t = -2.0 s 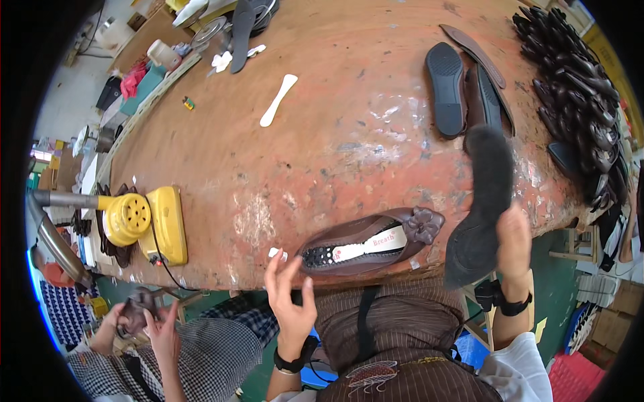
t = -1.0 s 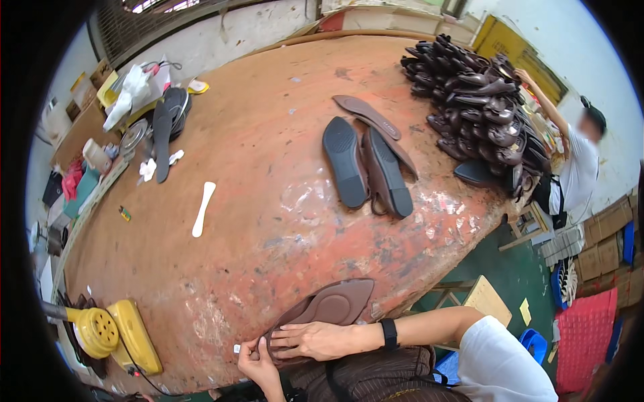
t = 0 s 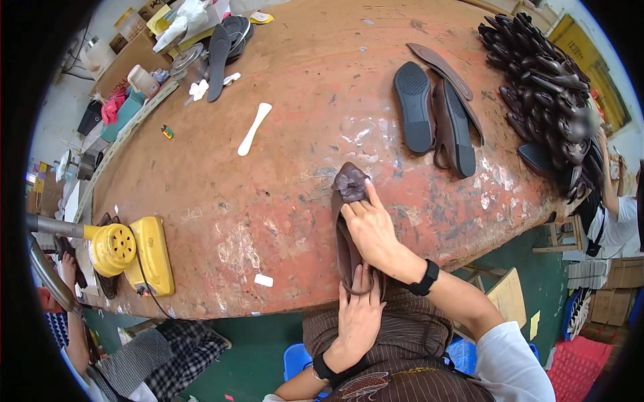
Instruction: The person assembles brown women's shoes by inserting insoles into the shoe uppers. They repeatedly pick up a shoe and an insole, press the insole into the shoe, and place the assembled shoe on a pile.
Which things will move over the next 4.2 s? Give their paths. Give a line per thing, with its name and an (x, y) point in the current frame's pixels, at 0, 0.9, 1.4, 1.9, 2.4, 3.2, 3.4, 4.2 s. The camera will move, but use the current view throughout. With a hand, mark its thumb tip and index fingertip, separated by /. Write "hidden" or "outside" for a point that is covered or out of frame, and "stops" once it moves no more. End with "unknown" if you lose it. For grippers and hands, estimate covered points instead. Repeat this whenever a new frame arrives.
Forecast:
brown slingback shoe with bow: (354, 226) (349, 230) (183, 249) (194, 264) stops
brown slingback shoe with bow: (415, 107) (415, 107) (415, 107) (389, 119) (332, 264) (326, 271) (327, 271) (325, 235)
brown insole with dark underside: (354, 246) (347, 251) (278, 264) (200, 273) stops
brown insole with dark underside: (470, 116) (470, 116) (471, 125) (527, 150) (443, 207) (342, 260) (349, 264) (330, 254)
left hand: (384, 303)/(374, 274) (381, 299)/(373, 272) (243, 274)/(228, 253) (370, 143)/(369, 128) (259, 299)/(260, 292) (289, 291)/(279, 292) (282, 287)/(280, 290) (359, 306)/(353, 304)
right hand: (359, 235)/(345, 207) (343, 225)/(347, 216) (447, 100)/(458, 98) (526, 163)/(515, 141) (456, 212)/(432, 203) (330, 289)/(314, 282) (325, 298)/(308, 289) (336, 244)/(329, 225)

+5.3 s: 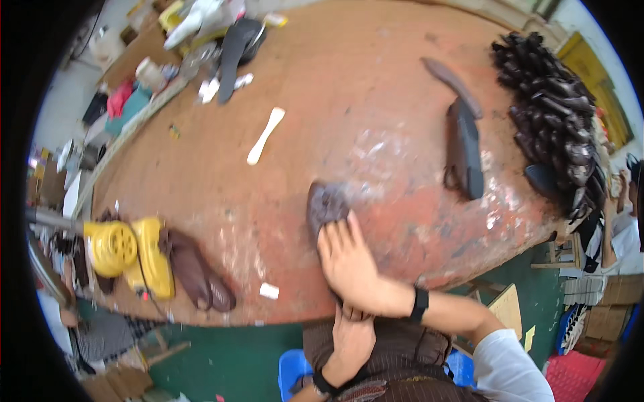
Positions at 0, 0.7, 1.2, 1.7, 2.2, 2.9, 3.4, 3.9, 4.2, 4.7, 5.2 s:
brown slingback shoe with bow: (334, 239) (168, 262) stops
brown slingback shoe with bow: (464, 149) (464, 149) (457, 139) (375, 276) (360, 275) (371, 280) (389, 258) (384, 246) (381, 244) (387, 235) (286, 237)
brown insole with dark underside: (454, 83) (458, 82) (555, 150) (460, 256) (385, 270) (390, 270) (392, 251) (380, 267) (378, 263) hidden hidden
left hand: (369, 320)/(368, 301) (353, 243)/(335, 211) (455, 177)/(448, 170) (312, 315)/(304, 299) (329, 294)/(308, 278) (308, 278)/(309, 284) (359, 306)/(352, 315) (389, 322)/(388, 292) (391, 318)/(390, 292) (394, 310)/(391, 281) (271, 313)/(266, 286)
right hand: (325, 252)/(324, 224) (457, 96)/(461, 84) (550, 172)/(538, 152) (450, 272)/(447, 237) (365, 292)/(352, 284) (358, 305)/(340, 293) (385, 213)/(391, 186) (381, 244)/(377, 216) (383, 243)/(377, 211) (381, 228)/(383, 219) (466, 234)/(457, 220)

